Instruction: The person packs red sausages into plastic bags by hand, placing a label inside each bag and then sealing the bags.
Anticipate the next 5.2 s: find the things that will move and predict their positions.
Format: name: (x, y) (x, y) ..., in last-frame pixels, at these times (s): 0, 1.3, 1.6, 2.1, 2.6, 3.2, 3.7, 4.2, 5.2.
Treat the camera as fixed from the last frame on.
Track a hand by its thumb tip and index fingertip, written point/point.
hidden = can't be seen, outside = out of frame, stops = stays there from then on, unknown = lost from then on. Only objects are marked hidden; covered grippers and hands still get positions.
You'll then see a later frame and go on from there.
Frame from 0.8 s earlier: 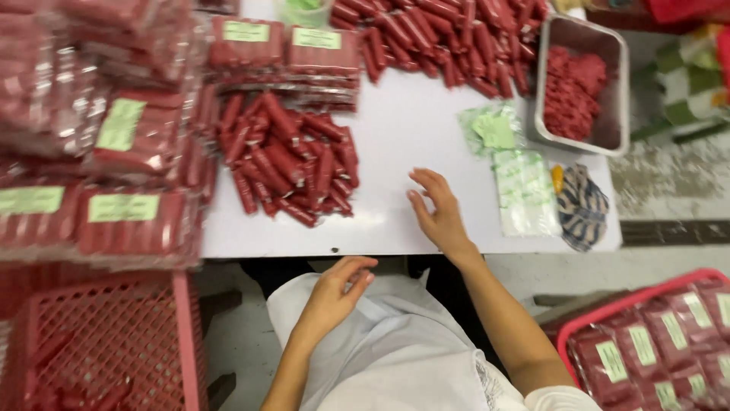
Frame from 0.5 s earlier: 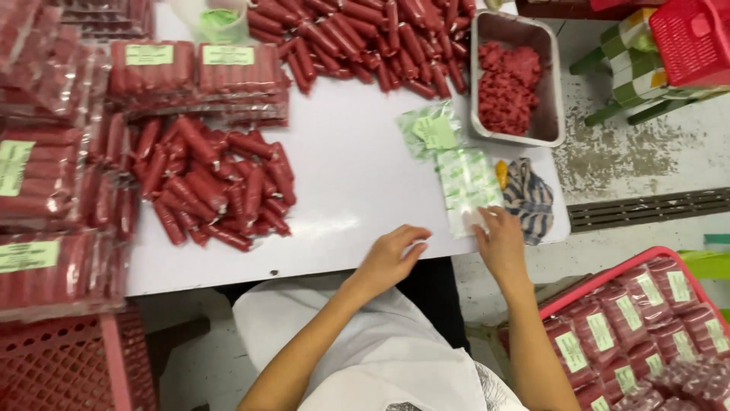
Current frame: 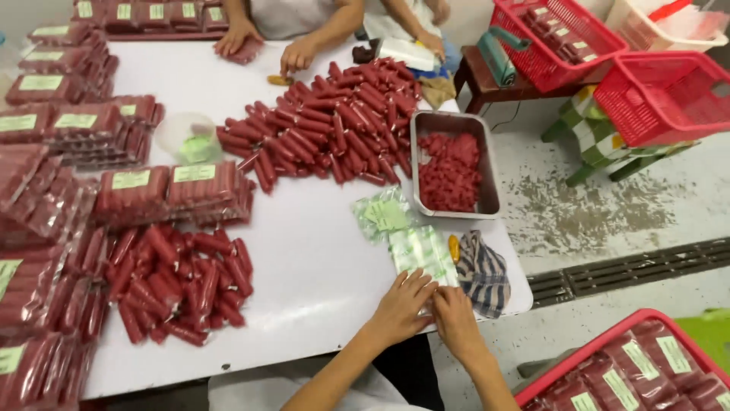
clear plastic bag: hidden (353, 302) (311, 281) (292, 311) (276, 325) (226, 406) (242, 395) (259, 391) (277, 344)
left hand: (434, 317)/(435, 284) (358, 302)/(357, 299) (332, 309)/(326, 308) (322, 330)/(324, 326) (311, 345)/(313, 345) outside (244, 405)/(251, 402) (258, 407)/(263, 406) outside
right hand: (436, 308)/(431, 292) (416, 266)/(415, 255) (326, 320)/(325, 316) (350, 306)/(348, 297) (315, 319)/(306, 298) (206, 280)/(192, 277) (179, 258)/(167, 257) (170, 256)/(152, 256) (203, 324)/(194, 323)

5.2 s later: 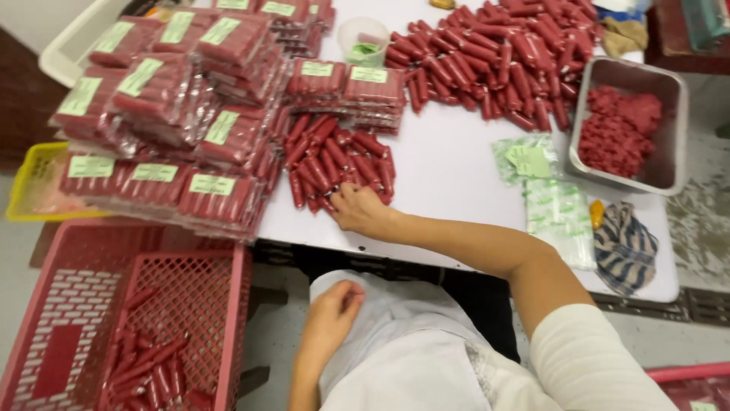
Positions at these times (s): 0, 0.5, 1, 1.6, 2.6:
clear plastic bag: (412, 243) (424, 225) (428, 213) (424, 214) (450, 223)
handful of red sausages: (342, 196) (523, 216) (488, 236) (444, 220) (454, 221)
left hand: (361, 297)/(362, 293) (459, 229)/(463, 231) (469, 215)/(469, 215) (474, 234)/(479, 229) (437, 214)/(439, 211)
right hand: (346, 209)/(339, 206) (540, 198)/(535, 189) (492, 245)/(499, 226) (468, 245)/(464, 233) (475, 242)/(461, 233)

